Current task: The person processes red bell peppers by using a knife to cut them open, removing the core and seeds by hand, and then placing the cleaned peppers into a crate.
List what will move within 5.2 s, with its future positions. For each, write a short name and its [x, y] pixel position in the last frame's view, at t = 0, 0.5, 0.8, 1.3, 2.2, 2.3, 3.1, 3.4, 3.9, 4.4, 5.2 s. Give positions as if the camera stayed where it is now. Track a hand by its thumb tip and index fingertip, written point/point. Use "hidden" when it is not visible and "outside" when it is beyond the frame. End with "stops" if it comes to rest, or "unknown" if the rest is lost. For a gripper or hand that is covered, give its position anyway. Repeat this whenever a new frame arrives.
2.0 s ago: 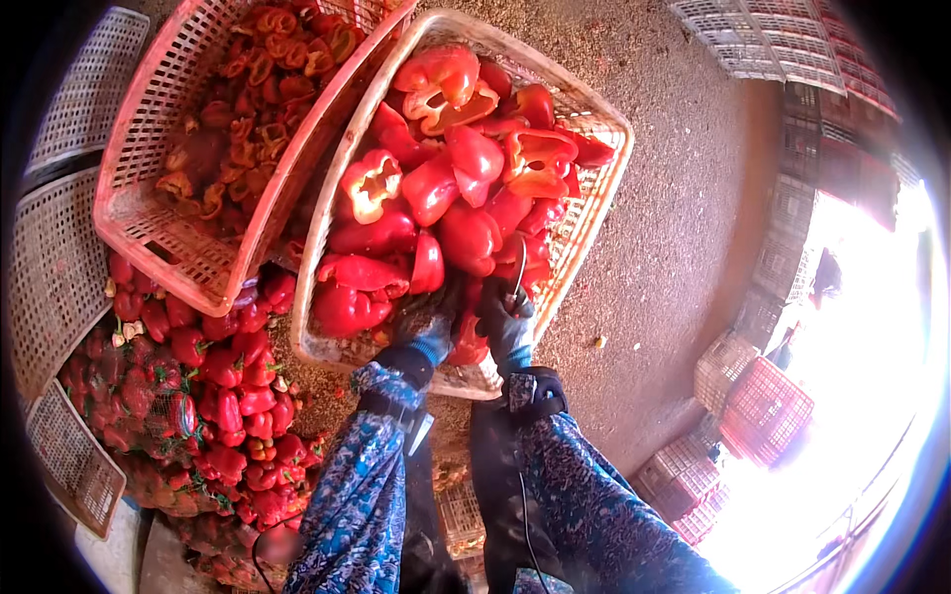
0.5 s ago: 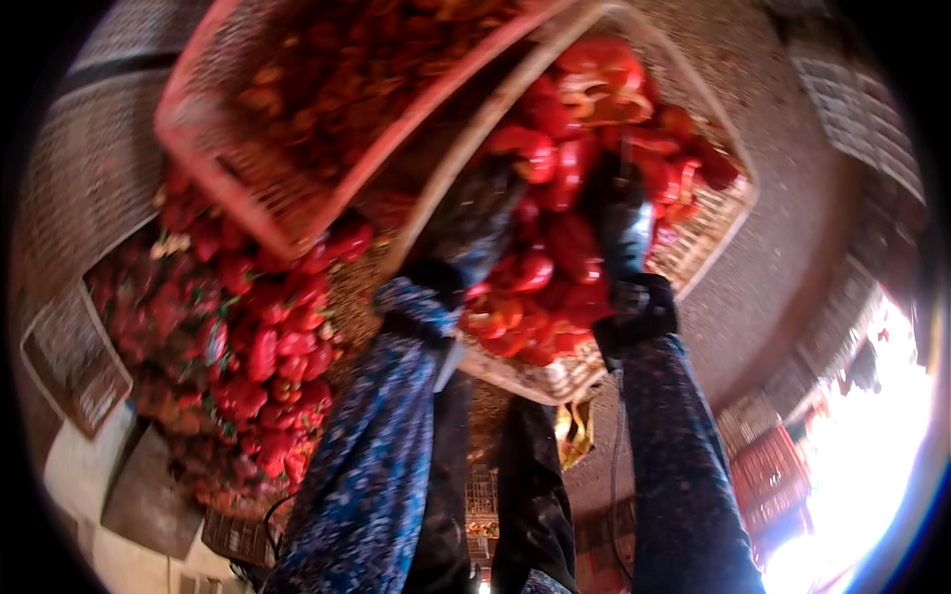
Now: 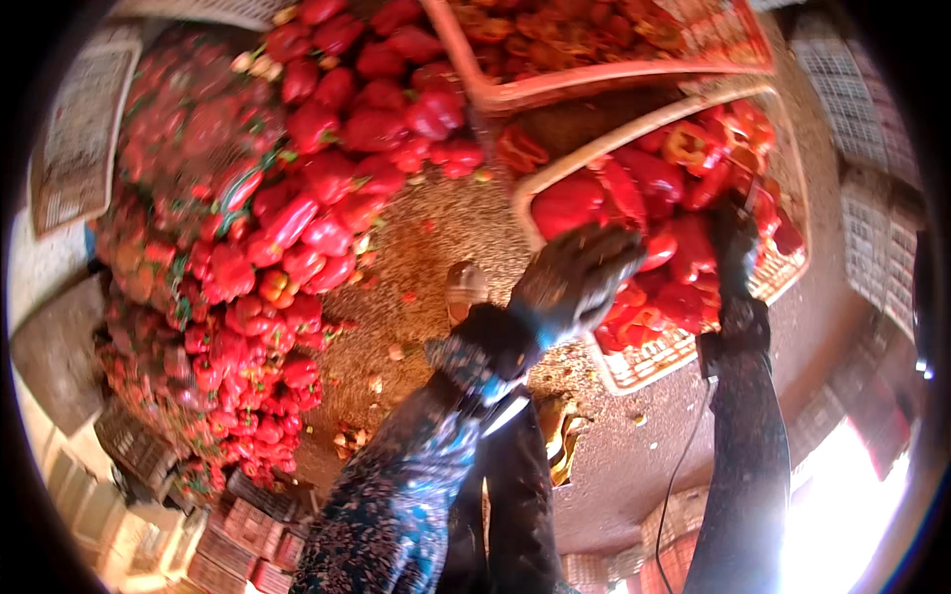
curved knife: [750, 193] [480, 323] [444, 272] [344, 249] [434, 303] [425, 304] [459, 309] [466, 294] [430, 284] [412, 300] [416, 314]
large red bell pepper: [227, 272] [227, 272] [227, 272] [252, 343] [401, 329] [402, 330] [400, 322] [400, 324] [407, 319] [404, 332] [415, 333]
left hand: [611, 278]/[642, 253] [349, 328]/[345, 309] [272, 310]/[245, 310] [288, 322]/[252, 304] [418, 308]/[394, 289] [420, 310]/[395, 291] [406, 300]/[393, 288] [411, 307]/[394, 290] [418, 318]/[398, 282] [422, 324]/[406, 294] [427, 344]/[409, 301]
right hand: [730, 215]/[734, 202] [468, 348]/[466, 322] [442, 303]/[435, 275] [350, 274]/[346, 258] [438, 322]/[441, 313] [431, 324]/[441, 320] [463, 325]/[465, 324] [465, 326]/[465, 312] [421, 308]/[423, 279] [427, 320]/[416, 293] [419, 339]/[425, 332]

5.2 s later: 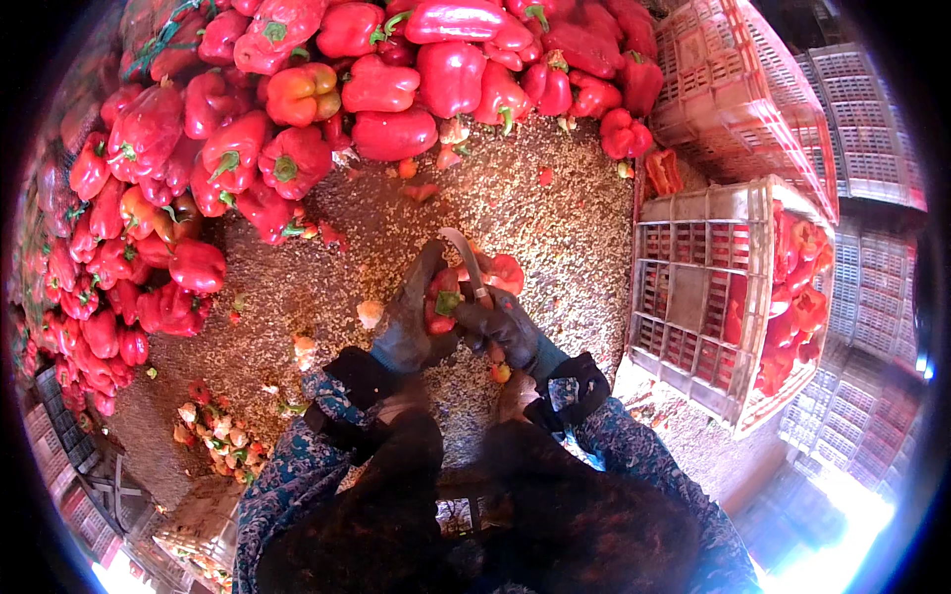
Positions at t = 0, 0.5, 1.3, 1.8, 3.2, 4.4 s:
curved knife: [471, 267] [476, 271] [498, 269] [512, 267] hidden hidden
large red bell pepper: [458, 294] [465, 305] [456, 281] [432, 278] [445, 310] [789, 340]
left hand: [487, 316]/[465, 245] [480, 346]/[449, 262] [434, 319]/[424, 264] [369, 291]/[403, 244] [444, 316]/[439, 265] [486, 397]/[510, 383]
right hand: [461, 307]/[454, 307] [460, 318]/[461, 324] [447, 355]/[426, 312] [485, 317]/[492, 281] [794, 317]/[808, 303] [789, 384]/[787, 352]

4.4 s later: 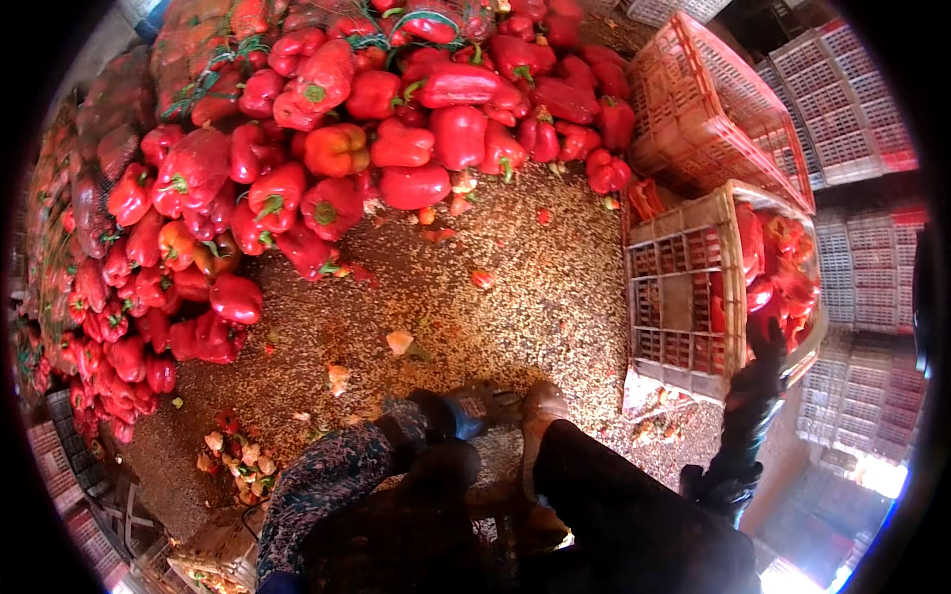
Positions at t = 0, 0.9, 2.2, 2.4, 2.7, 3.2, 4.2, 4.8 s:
curved knife: hidden [617, 296] [477, 291] [477, 281] [450, 285] [470, 309] [481, 321] [509, 352]
red bell pepper: [217, 340] [217, 340] [436, 289] [433, 288] [436, 287] [453, 294] [466, 307] [477, 307]
left hand: [502, 420]/[524, 405] [221, 373]/[183, 363] [429, 305]/[426, 304] [425, 304]/[420, 307] [430, 300]/[433, 301] [444, 304]/[428, 300] [455, 323]/[449, 319] [466, 315]/[460, 312]
right hand: [772, 352]/[765, 327] [600, 327]/[577, 325] [473, 316]/[466, 323] [471, 304]/[470, 315] [456, 312]/[462, 315] [476, 331]/[470, 348] [486, 356]/[495, 351] [504, 365]/[510, 362]

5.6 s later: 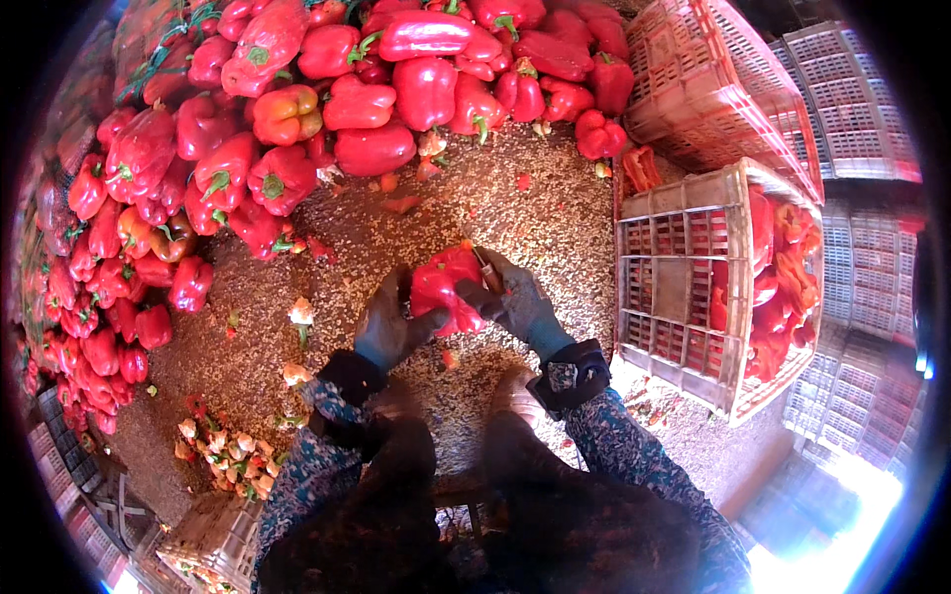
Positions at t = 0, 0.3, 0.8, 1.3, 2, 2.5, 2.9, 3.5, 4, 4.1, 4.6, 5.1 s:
curved knife: [486, 270] [482, 281] [502, 289] [507, 268] [475, 293] [484, 291] [499, 290] [494, 362] [493, 294] [493, 283] [482, 307] [819, 362]
red bell pepper: [449, 290] [457, 292] [465, 310] [447, 320] [461, 327] [460, 329] [463, 340] [411, 304] [434, 380] [438, 401] [433, 352] [791, 314]
cut red pepper piece: hidden hidden hidden hidden hidden hidden hidden hidden [527, 298] [536, 254] [584, 227] [584, 227]
left hand: [446, 311]/[428, 281] [461, 315]/[440, 274] [462, 329]/[453, 280] [438, 356]/[434, 295] [462, 362]/[433, 297] [452, 366]/[437, 303] [455, 372]/[446, 306] [348, 324]/[384, 302] [397, 376]/[438, 350] [404, 375]/[437, 354] [406, 358]/[419, 340] [441, 323]/[445, 306]
right hand: [461, 289]/[474, 259] [463, 317]/[491, 271] [492, 322]/[491, 289] [507, 296]/[493, 292] [468, 337]/[471, 340] [466, 340]/[470, 349] [470, 345]/[472, 347] [483, 393]/[483, 347] [479, 307]/[483, 278] [484, 300]/[482, 279] [465, 359]/[473, 373] [811, 348]/[815, 340]

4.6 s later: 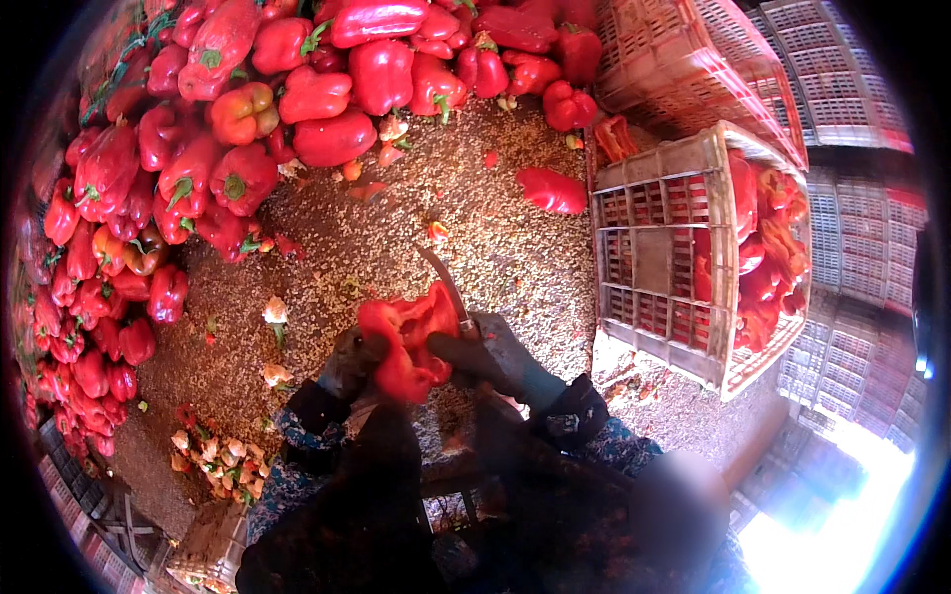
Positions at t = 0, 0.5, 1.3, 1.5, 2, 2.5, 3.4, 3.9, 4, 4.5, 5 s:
curved knife: [452, 291] [811, 332] [781, 321] [772, 319] [748, 311] hidden hidden hidden [613, 357] [515, 290] [464, 316]
red bell pepper: [410, 340] [778, 282] [766, 269] stops
cut red pepper piece: [551, 190] [551, 190] [525, 209] [520, 233] [690, 310] hidden hidden hidden hidden hidden hidden
left hand: [383, 348]/[395, 329] [413, 310]/[416, 293] [254, 367]/[241, 349] [253, 417]/[239, 401] [310, 358]/[311, 338] [349, 307]/[357, 280] [359, 324]/[361, 288] [283, 419]/[259, 397] [268, 434]/[245, 416] [325, 468]/[309, 445] [174, 380]/[147, 374]
right hand: [438, 346]/[448, 360] [802, 317]/[805, 308] [532, 184]/[529, 182] [512, 228]/[523, 204] [701, 316]/[739, 278] [720, 408]/[741, 391] [639, 465]/[661, 441] [640, 400]/[628, 379] [599, 379]/[597, 353] [511, 297]/[501, 278] [456, 315]/[453, 312]

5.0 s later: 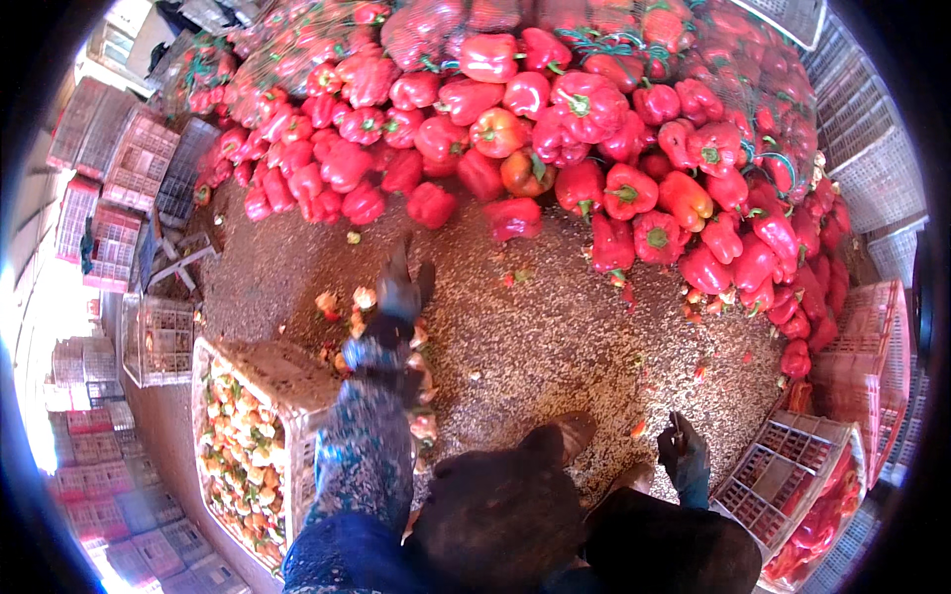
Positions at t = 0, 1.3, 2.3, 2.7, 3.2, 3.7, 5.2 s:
curved knife: [678, 431] [679, 392] [665, 386] [649, 403] [693, 418] [685, 404] [663, 417]
small red bell pepper: [431, 205] [684, 361] [679, 368] [678, 367] [681, 371] [676, 409] [680, 415]
left hand: [428, 266]/[408, 236] [672, 364]/[678, 339] [672, 371]/[666, 345] [674, 370]/[664, 343] [678, 385]/[666, 353] [649, 427]/[656, 388] [648, 427]/[651, 394]
right hand: [676, 426]/[671, 423] [669, 407]/[657, 406] [650, 410]/[652, 414] [641, 421]/[645, 418] [672, 426]/[673, 420] [659, 431]/[680, 400] [640, 442]/[650, 425]

